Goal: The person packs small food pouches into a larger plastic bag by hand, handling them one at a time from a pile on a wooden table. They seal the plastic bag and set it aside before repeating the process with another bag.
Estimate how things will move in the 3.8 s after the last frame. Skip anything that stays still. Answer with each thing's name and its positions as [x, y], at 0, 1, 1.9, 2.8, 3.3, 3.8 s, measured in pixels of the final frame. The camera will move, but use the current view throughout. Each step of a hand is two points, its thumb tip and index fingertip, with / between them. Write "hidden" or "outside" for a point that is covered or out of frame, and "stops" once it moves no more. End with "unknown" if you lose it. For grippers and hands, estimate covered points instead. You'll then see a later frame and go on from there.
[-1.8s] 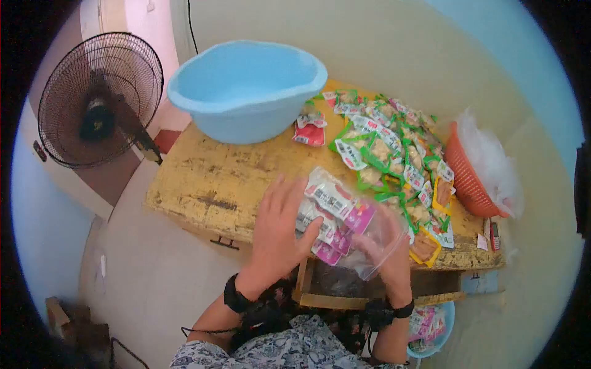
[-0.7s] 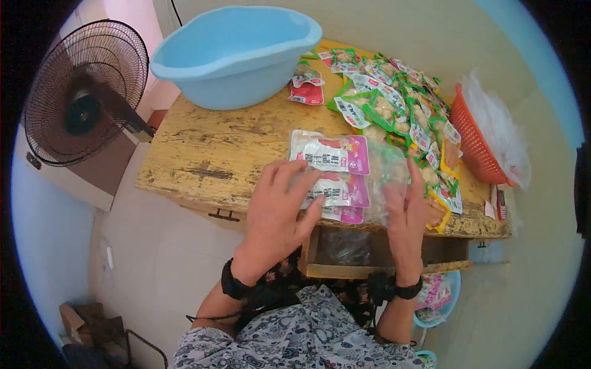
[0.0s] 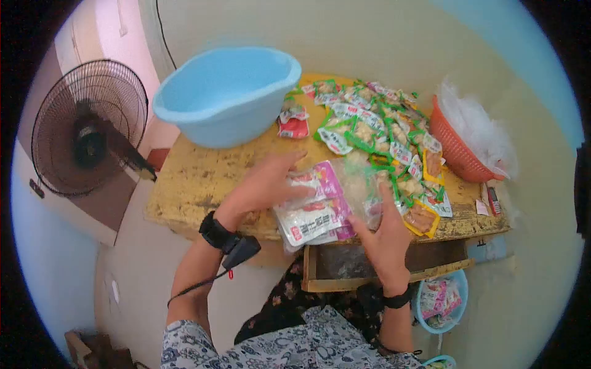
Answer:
clear zip bag of pink and white pouches: [320, 203] [326, 182] [339, 191] [344, 171] [338, 196] [346, 201]
left hand: [309, 194]/[300, 155] [317, 211]/[309, 172] [336, 225]/[336, 179] [337, 220]/[329, 179] [323, 210]/[308, 179] [328, 195]/[321, 155]
right hand: [353, 221]/[385, 187] [393, 168]/[416, 134] [358, 218]/[367, 174] [367, 199]/[386, 170] [356, 214]/[361, 183] [374, 190]/[382, 156]

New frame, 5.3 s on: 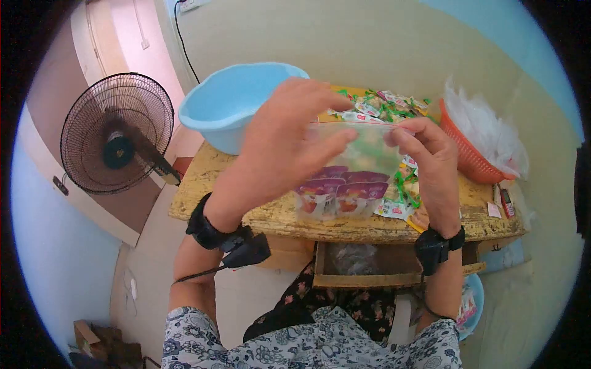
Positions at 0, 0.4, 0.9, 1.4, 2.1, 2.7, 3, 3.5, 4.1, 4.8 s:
clear zip bag of pink and white pouches: [345, 177] [354, 183] [352, 180] [338, 172] [330, 175] [338, 176] [339, 176] [344, 174] [342, 183] [339, 196]
left hand: [344, 132]/[344, 102] [387, 141]/[377, 127] [361, 136]/[352, 127] [288, 130]/[283, 132] [284, 140]/[277, 137] [281, 136]/[276, 136] [284, 137]/[279, 136] [291, 133]/[292, 130] [297, 144]/[297, 144] [285, 181]/[299, 178]
right hand: [397, 133]/[394, 131] [408, 139]/[409, 127] [399, 140]/[399, 141] [393, 131]/[390, 132] [350, 133]/[355, 123] [405, 143]/[406, 145] [408, 137]/[405, 142] [412, 140]/[407, 147] [393, 149]/[395, 160] [381, 182]/[379, 190]

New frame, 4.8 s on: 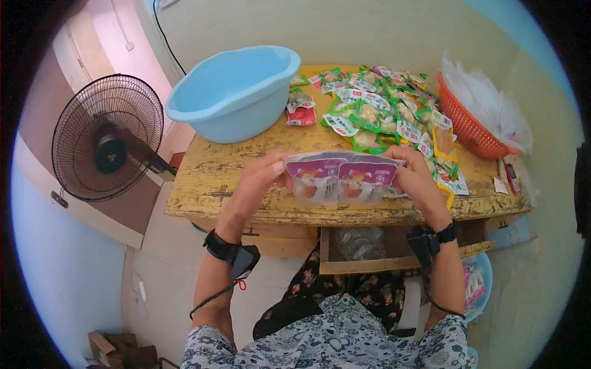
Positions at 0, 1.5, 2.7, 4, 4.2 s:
clear zip bag of pink and white pouches: [340, 177] [476, 227] [476, 286] stops
left hand: [280, 166]/[296, 161] [310, 183]/[310, 166] [304, 173]/[300, 158] [312, 178]/[312, 164] [323, 167]/[323, 155]
right hand: [383, 159]/[383, 169] [502, 246]/[496, 242] [479, 293]/[477, 297] [430, 244]/[434, 236] [427, 244]/[430, 238]

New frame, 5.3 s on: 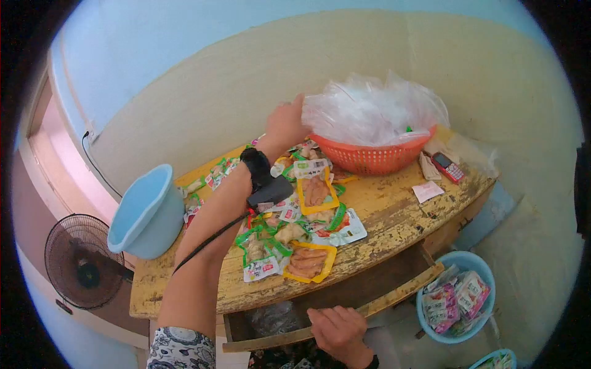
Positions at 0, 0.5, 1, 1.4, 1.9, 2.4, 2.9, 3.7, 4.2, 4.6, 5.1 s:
clear zip bag: hidden [267, 148] [211, 285] [191, 298] [176, 288] [200, 283] [204, 281] [206, 272] [194, 271] [197, 279] [203, 281]
left hand: [304, 125]/[300, 98] [242, 168]/[246, 169] [187, 290]/[195, 279] [166, 298]/[163, 286] [168, 316]/[152, 305] [196, 298]/[192, 291] [200, 289]/[196, 282] [213, 297]/[215, 284] [205, 291]/[208, 291] [205, 291]/[211, 292] [202, 294]/[206, 293]
right hand: [317, 323]/[312, 313] [315, 320]/[312, 313] [263, 311]/[293, 270] [223, 293]/[225, 265] [204, 272]/[194, 265] [212, 263]/[200, 236] [237, 284]/[239, 271] [233, 299]/[234, 283] [218, 311]/[207, 305] [211, 297]/[214, 290] [233, 282]/[235, 281]

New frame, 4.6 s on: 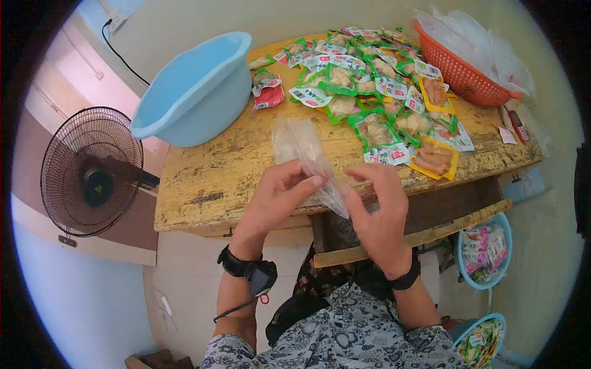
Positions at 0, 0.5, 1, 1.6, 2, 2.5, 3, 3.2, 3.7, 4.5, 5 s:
clear zip bag: [307, 161] [317, 165] [316, 165] [320, 162] [319, 167] [305, 169] [323, 194] [320, 179] [320, 182] [336, 162] [321, 165]
green-edged food pouch: [380, 137] [380, 137] [374, 134] [411, 128] [368, 168] [301, 185] [312, 199] [324, 184] [323, 190] [332, 169] [330, 159]
left hand: [321, 179]/[325, 181] [316, 183]/[320, 182] [317, 182]/[320, 183] [321, 179]/[323, 182] [326, 187]/[326, 189] [351, 220]/[350, 209] [329, 184]/[334, 171] [306, 157]/[307, 137] [326, 152]/[311, 125] [345, 132]/[337, 107] [266, 182]/[267, 171]
right hand: [345, 185]/[354, 174] [370, 167]/[371, 166] [371, 165]/[386, 128] [429, 143]/[417, 149] [382, 181]/[381, 175] [353, 194]/[352, 179] [330, 184]/[340, 175] [341, 170]/[347, 176] [351, 169]/[354, 165] [344, 179]/[351, 178] [361, 160]/[371, 156]

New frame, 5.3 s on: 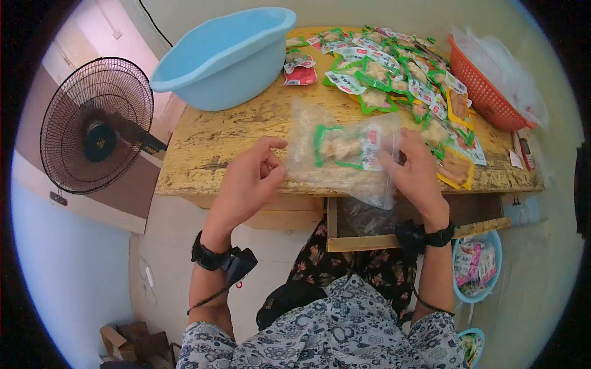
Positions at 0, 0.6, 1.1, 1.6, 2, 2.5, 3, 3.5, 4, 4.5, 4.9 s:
clear zip bag: [344, 151] [341, 167] [340, 157] [323, 147] [322, 138] [322, 138] [322, 138] [322, 138] [324, 131] [367, 150] [347, 150]
green-edged food pouch: [348, 148] [336, 158] [328, 159] [313, 152] [314, 153] [314, 153] [314, 153] [314, 153] [292, 157] [344, 171] [330, 179]
green-edged food pouch: [434, 134] [434, 134] [434, 134] [434, 134] [432, 133] [431, 127] [404, 156] [424, 201] [405, 164] [382, 149] [359, 147]
left hand: [282, 170]/[284, 149] [345, 127]/[346, 104] [353, 113]/[352, 112] [315, 115]/[307, 117] [311, 118]/[311, 91] [381, 187]/[394, 151] [414, 173]/[392, 154] [412, 209]/[400, 176] [363, 157]/[361, 146] [420, 188]/[427, 177] [416, 179]/[421, 166]
right hand: [381, 157]/[385, 148] [371, 159]/[373, 141] [352, 162]/[352, 146] [365, 171]/[366, 163] [438, 142]/[446, 126] [441, 151]/[451, 134] [431, 197]/[441, 186] [454, 203]/[457, 191] [437, 166]/[438, 159] [421, 155]/[421, 146] [398, 161]/[393, 130]

